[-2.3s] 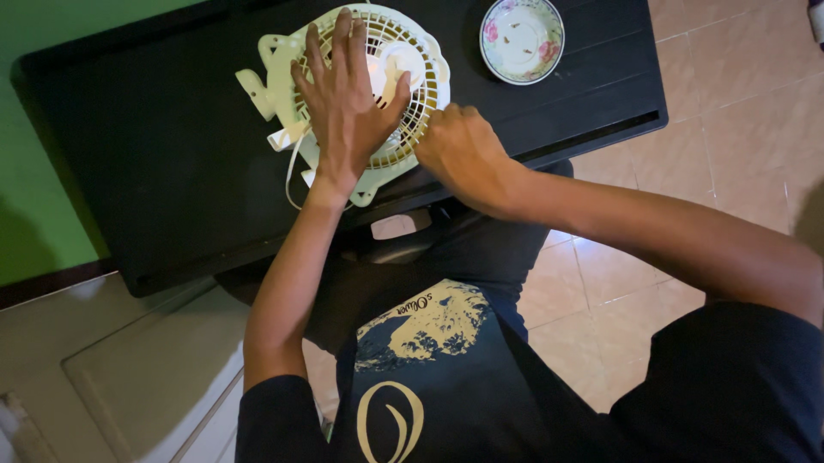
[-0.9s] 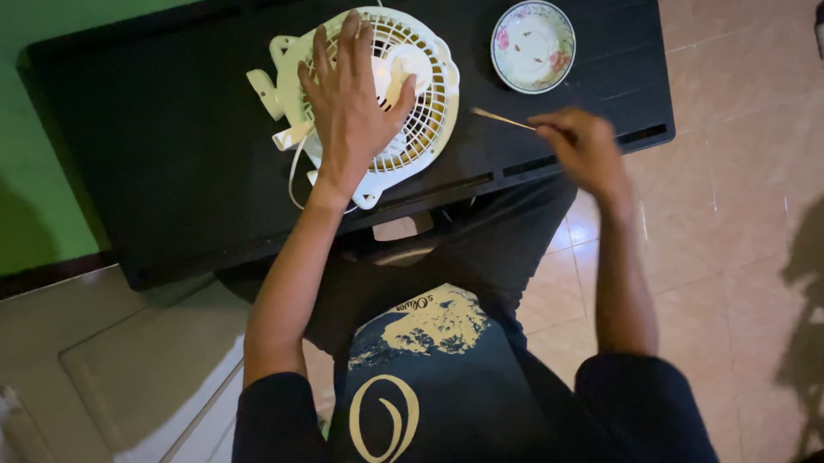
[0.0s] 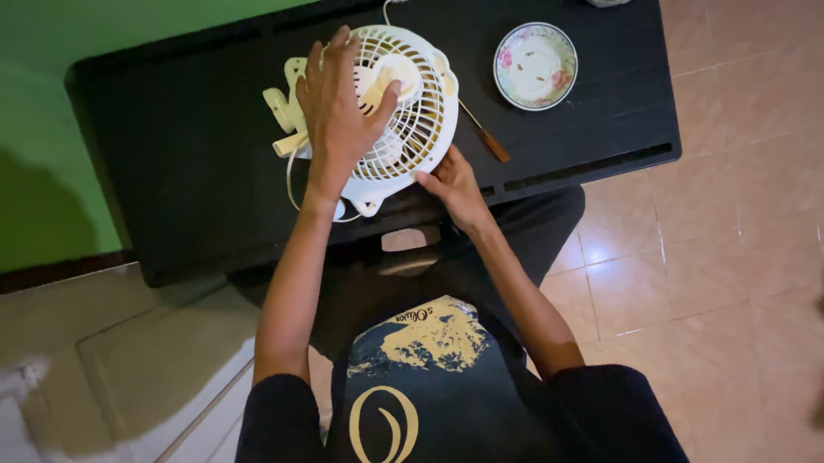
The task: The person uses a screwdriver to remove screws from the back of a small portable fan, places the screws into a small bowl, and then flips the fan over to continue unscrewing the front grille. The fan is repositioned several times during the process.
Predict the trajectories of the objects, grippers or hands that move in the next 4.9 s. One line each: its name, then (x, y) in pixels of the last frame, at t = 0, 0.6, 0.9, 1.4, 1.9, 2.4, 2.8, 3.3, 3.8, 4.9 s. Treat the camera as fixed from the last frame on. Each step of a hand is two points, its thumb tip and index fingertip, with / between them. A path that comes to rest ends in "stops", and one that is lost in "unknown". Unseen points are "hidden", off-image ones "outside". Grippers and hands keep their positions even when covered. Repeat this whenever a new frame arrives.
yellow, blue and white portable fan: (380, 105) (275, 94) (287, 95) (281, 94) (281, 89) (254, 85) (244, 83) (273, 85) (271, 95) (299, 93)
left hand: (393, 89)/(354, 45) (216, 138)/(248, 101) (233, 154)/(272, 116) (238, 162)/(266, 125) (246, 161)/(273, 125) (242, 172)/(244, 148) (236, 152)/(205, 124) (251, 192)/(232, 177) (292, 200)/(288, 196) (386, 152)/(372, 145)
right hand: (418, 175)/(426, 137) (327, 164)/(302, 101) (284, 170)/(238, 119) (276, 179)/(239, 147) (294, 172)/(241, 134) (296, 173)/(266, 132) (303, 139)/(290, 90) (312, 135)/(314, 92) (313, 165)/(283, 125) (399, 161)/(396, 151)

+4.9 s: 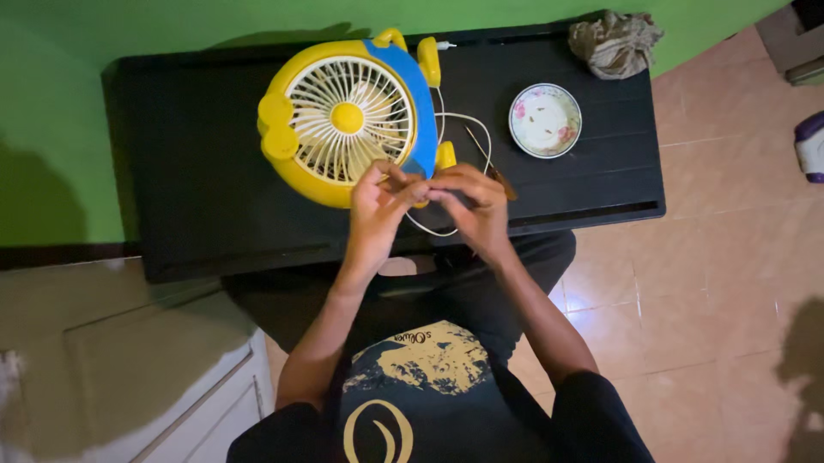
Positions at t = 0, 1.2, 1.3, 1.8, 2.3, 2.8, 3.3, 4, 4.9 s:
yellow, blue and white portable fan: (350, 122) (305, 83) (307, 98) (359, 165) (362, 166) (383, 159) stops
screwdriver with brown handle: (492, 166) (499, 157) (502, 152) (491, 162) (491, 169) (482, 179) (464, 191) (445, 199) hidden
left hand: (423, 185)/(408, 176) (336, 143)/(297, 102) (351, 161)/(332, 123) (376, 243)/(386, 230) (397, 196)/(364, 162) (429, 198)/(396, 142) (431, 203)/(402, 142) (437, 200)/(411, 149) (404, 164)/(407, 142)
right hand: (432, 194)/(431, 185) (498, 170)/(503, 157) (502, 165)/(504, 156) (498, 174)/(493, 167) (501, 177)/(497, 166) (492, 187)/(492, 180) (484, 199)/(483, 200) (469, 205)/(465, 204) (461, 212)/(458, 207)

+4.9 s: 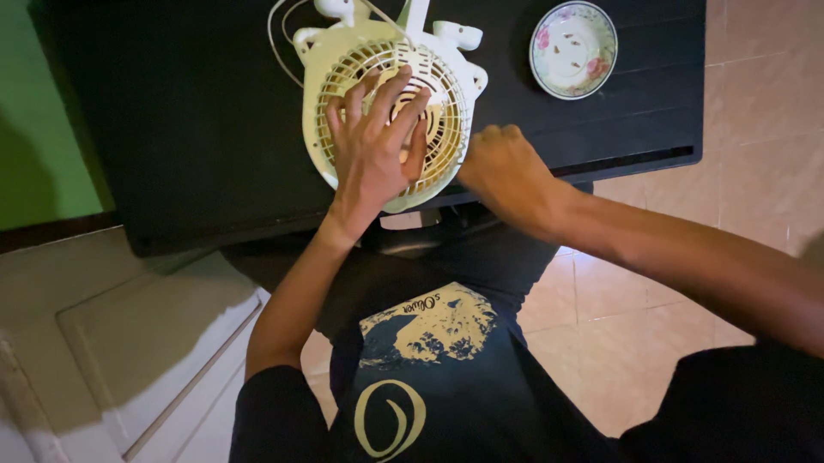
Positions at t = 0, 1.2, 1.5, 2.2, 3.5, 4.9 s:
right hand: (486, 178)/(482, 172) (490, 176)/(488, 168) (492, 174)/(492, 164) (496, 173)/(490, 161) (502, 167)/(502, 157) (484, 174)/(487, 172)

